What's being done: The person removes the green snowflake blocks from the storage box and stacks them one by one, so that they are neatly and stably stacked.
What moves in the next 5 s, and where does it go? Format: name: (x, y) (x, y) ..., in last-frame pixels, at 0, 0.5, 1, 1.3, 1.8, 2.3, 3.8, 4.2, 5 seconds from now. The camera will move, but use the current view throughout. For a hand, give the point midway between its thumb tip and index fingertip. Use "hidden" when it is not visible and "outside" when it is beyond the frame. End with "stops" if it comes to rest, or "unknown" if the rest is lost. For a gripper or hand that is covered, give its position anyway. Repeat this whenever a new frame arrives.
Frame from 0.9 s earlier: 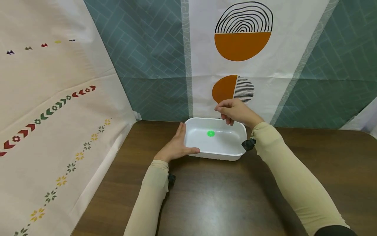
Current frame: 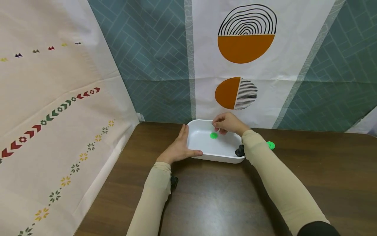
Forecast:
green snowflake block: (214, 136) (214, 136) (210, 138) (210, 138) (208, 137) (208, 125) (238, 126) (259, 127) (275, 133)
right hand: (211, 125) (210, 132) (209, 138) (210, 139) (210, 138) (210, 127) (237, 124) (257, 126) (273, 132)

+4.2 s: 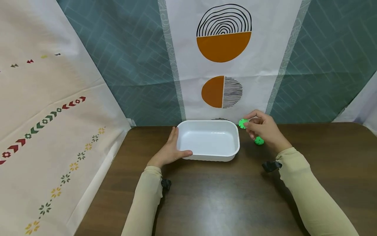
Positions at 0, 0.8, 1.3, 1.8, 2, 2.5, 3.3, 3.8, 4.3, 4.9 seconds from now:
green snowflake block: (243, 123) (261, 128) (264, 131) (261, 138) stops
right hand: (242, 122) (260, 127) (264, 130) (261, 135) stops

